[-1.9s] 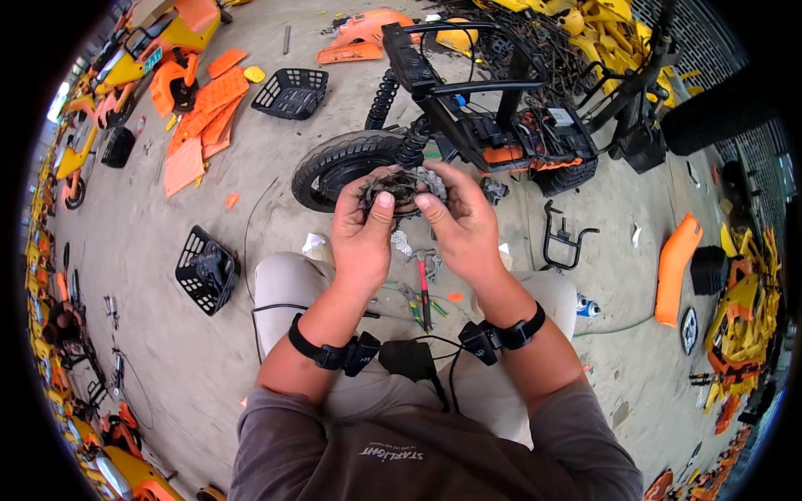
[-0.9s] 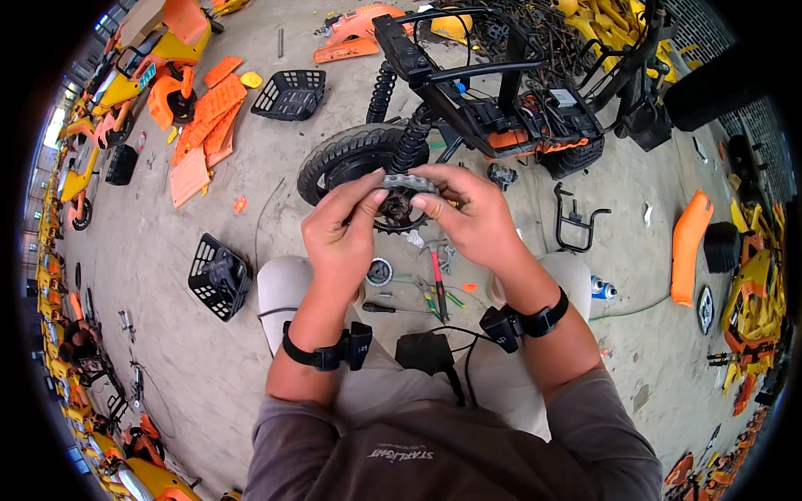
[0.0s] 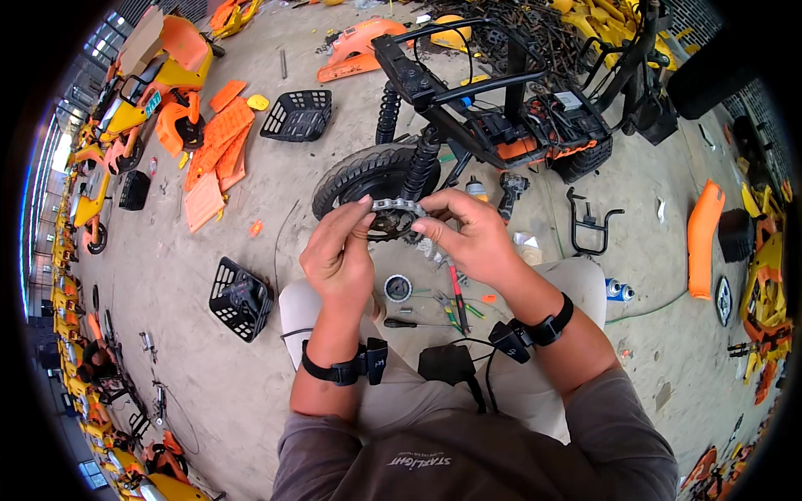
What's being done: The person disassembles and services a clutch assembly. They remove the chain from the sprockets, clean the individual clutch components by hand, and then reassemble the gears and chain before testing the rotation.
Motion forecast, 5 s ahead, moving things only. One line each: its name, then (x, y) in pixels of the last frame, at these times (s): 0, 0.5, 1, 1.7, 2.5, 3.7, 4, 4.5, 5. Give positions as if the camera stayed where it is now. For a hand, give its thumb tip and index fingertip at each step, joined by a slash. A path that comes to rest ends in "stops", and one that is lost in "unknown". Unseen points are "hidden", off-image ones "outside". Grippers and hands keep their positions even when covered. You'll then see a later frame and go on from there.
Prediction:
metal sprocket wrapped with silver chain: (395, 218) (382, 211) (409, 198) (425, 214) (379, 196) (377, 204) (381, 204) stops
left hand: (367, 216)/(365, 201) (349, 207)/(338, 193) (374, 206)/(367, 188) (394, 227)/(412, 192) (367, 237)/(360, 181) (403, 250)/(344, 190) (406, 247)/(349, 197) (411, 252)/(354, 197) (413, 259)/(353, 200)
right hand: (417, 228)/(420, 209) (406, 231)/(407, 218) (433, 204)/(433, 198) (441, 197)/(433, 188) (422, 232)/(411, 211) (424, 270)/(412, 245) (426, 271)/(426, 247) (428, 264)/(431, 250) (428, 264)/(428, 247)

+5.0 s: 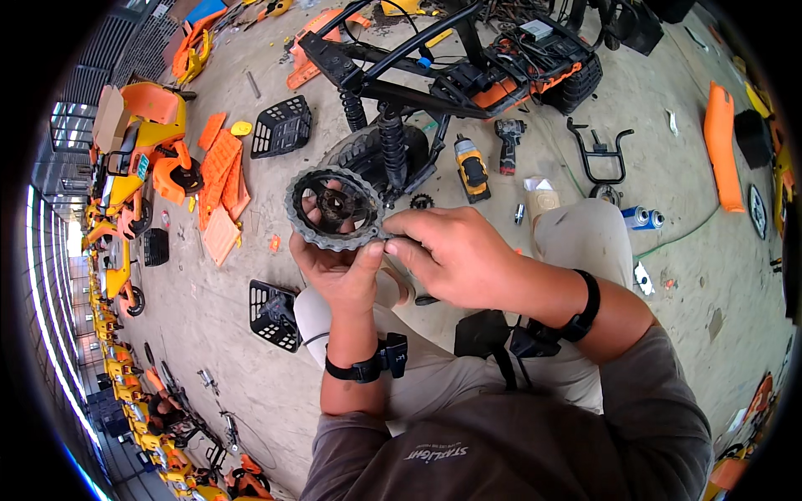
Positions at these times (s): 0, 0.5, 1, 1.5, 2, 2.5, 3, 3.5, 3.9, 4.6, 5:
metal sprocket wrapped with silver chain: (335, 207) (336, 206) (337, 211) (336, 207) (343, 202) (356, 205) (365, 206) (369, 213) (365, 212) (396, 171) (396, 186)
left hand: (378, 249)/(305, 208) (375, 242)/(311, 208) (384, 242)/(313, 227) (372, 241)/(309, 219) (358, 237)/(316, 203) (345, 229)/(331, 191) (346, 220)/(359, 194) (355, 211)/(372, 204) (359, 209)/(366, 211) (336, 219)/(361, 200) (326, 203)/(350, 179)
right hand: (397, 249)/(393, 231) (401, 246)/(400, 231) (402, 240)/(398, 224) (401, 233)/(403, 217) (398, 235)/(403, 219) (394, 236)/(398, 194) (395, 236)/(392, 209) (400, 219)/(384, 196) (393, 220)/(380, 194) (416, 156)/(417, 150) (420, 156)/(413, 160)

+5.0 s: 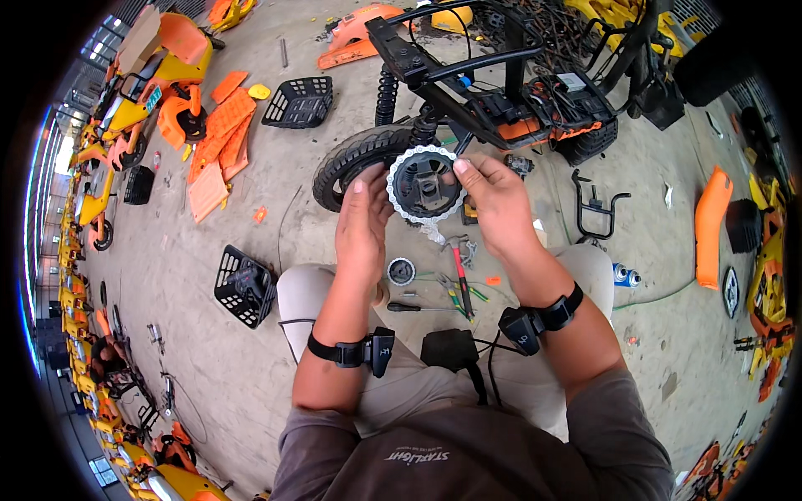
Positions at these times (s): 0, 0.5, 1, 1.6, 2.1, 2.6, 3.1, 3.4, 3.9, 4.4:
metal sprocket wrapped with silver chain: (426, 184) (401, 201) (387, 207) (381, 211) (400, 201) (406, 229) (416, 244) (417, 250) (403, 235) (393, 219)
left hand: (356, 180)/(379, 165) (347, 179)/(393, 152) (342, 187)/(385, 164) (336, 196)/(368, 170) (342, 199)/(374, 161) (363, 198)/(411, 188) (394, 219)/(423, 189) (403, 223)/(427, 189) (392, 203)/(415, 184) (381, 195)/(403, 172)
right hand: (457, 163)/(447, 165) (433, 182)/(419, 185) (423, 188)/(411, 196) (408, 188)/(396, 194) (426, 168)/(414, 167) (413, 198)/(401, 196) (421, 214)/(414, 210) (417, 221)/(410, 214) (402, 208)/(393, 201) (392, 196)/(385, 192)

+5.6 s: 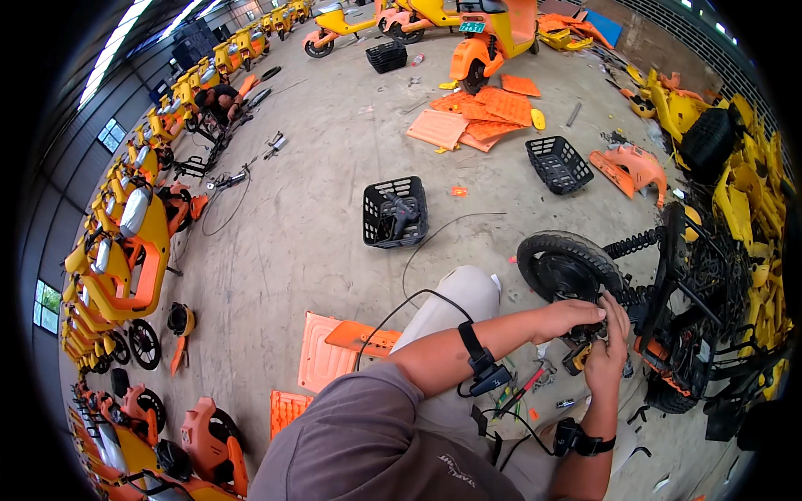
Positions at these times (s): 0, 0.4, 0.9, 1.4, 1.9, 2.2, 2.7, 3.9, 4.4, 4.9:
metal sprocket wrapped with silver chain: (586, 329) (593, 333) (608, 335) (599, 352) (588, 358) (584, 355) (597, 343) (598, 340) (600, 341) (594, 330)
left hand: (600, 312)/(608, 319) (609, 311)/(616, 319) (619, 306)/(629, 326) (612, 312)/(617, 338) (609, 314)/(613, 352) (607, 312)/(608, 350) (608, 319)/(601, 338) (603, 355)/(619, 329) (605, 355)/(619, 327) (592, 342)/(613, 315)
right hand: (603, 343)/(605, 301) (613, 346)/(615, 301) (644, 333)/(643, 317) (622, 343)/(622, 332) (613, 344)/(610, 338) (608, 346)/(607, 338) (609, 342)/(609, 334) (612, 356)/(621, 339) (615, 352)/(624, 340) (600, 354)/(610, 343)

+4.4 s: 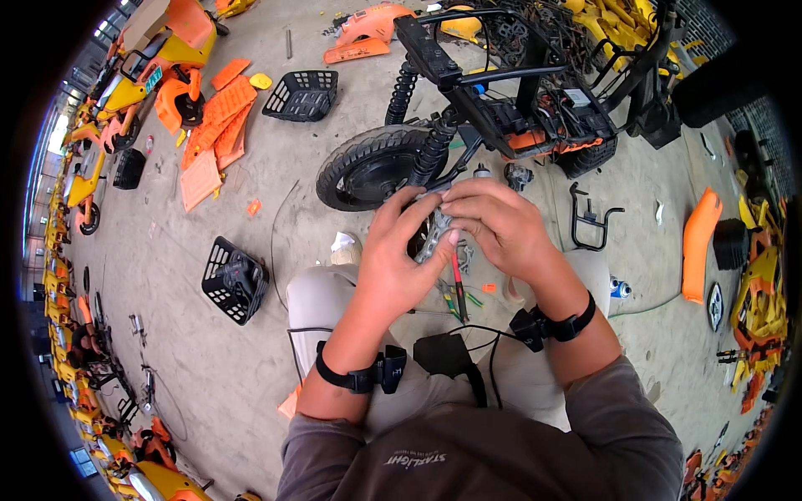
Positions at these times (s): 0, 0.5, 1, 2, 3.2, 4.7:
metal sprocket wrapped with silver chain: (430, 233) (413, 231) (407, 225) (414, 223) (411, 227) (430, 209)
left hand: (453, 237)/(438, 197) (430, 235)/(418, 194) (421, 233)/(407, 190) (433, 226)/(413, 182) (434, 233)/(409, 188) (446, 275)/(403, 156)
right hand: (460, 223)/(452, 208) (444, 244)/(438, 230) (433, 249)/(430, 235) (428, 226)/(418, 210) (416, 252)/(408, 214) (488, 202)/(418, 186)

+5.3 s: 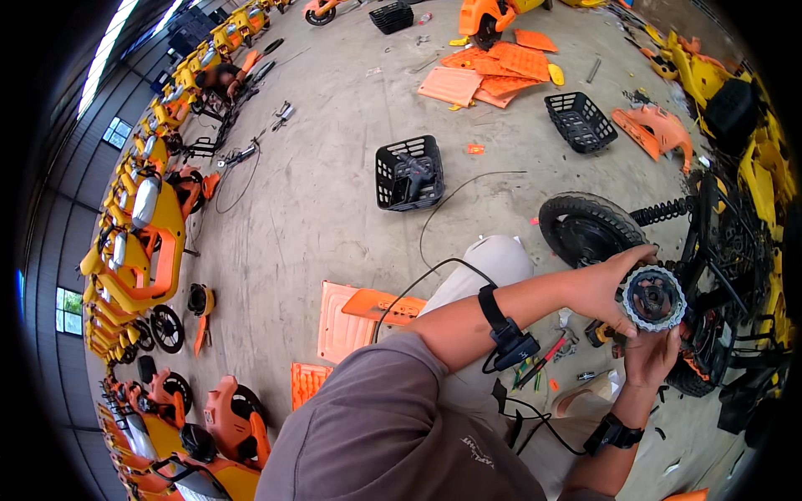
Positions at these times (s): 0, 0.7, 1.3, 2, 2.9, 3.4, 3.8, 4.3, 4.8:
metal sprocket wrapped with silver chain: (652, 298) (636, 304) (629, 330) (625, 343) (652, 327) (650, 308) (649, 304) (666, 310) (665, 297)
left hand: (622, 342)/(653, 251) (619, 335)/(663, 293) (607, 360)/(652, 327) (600, 374)/(648, 345) (619, 367)/(660, 263) (632, 356)/(659, 244) (633, 345)/(657, 231) (641, 342)/(650, 241) (636, 319)/(643, 241)
right hand: (679, 330)/(667, 288) (661, 306)/(648, 288) (655, 331)/(642, 312) (652, 350)/(638, 325) (685, 358)/(658, 303) (678, 337)/(649, 286) (679, 334)/(651, 283) (670, 350)/(671, 297) (667, 333)/(674, 286)

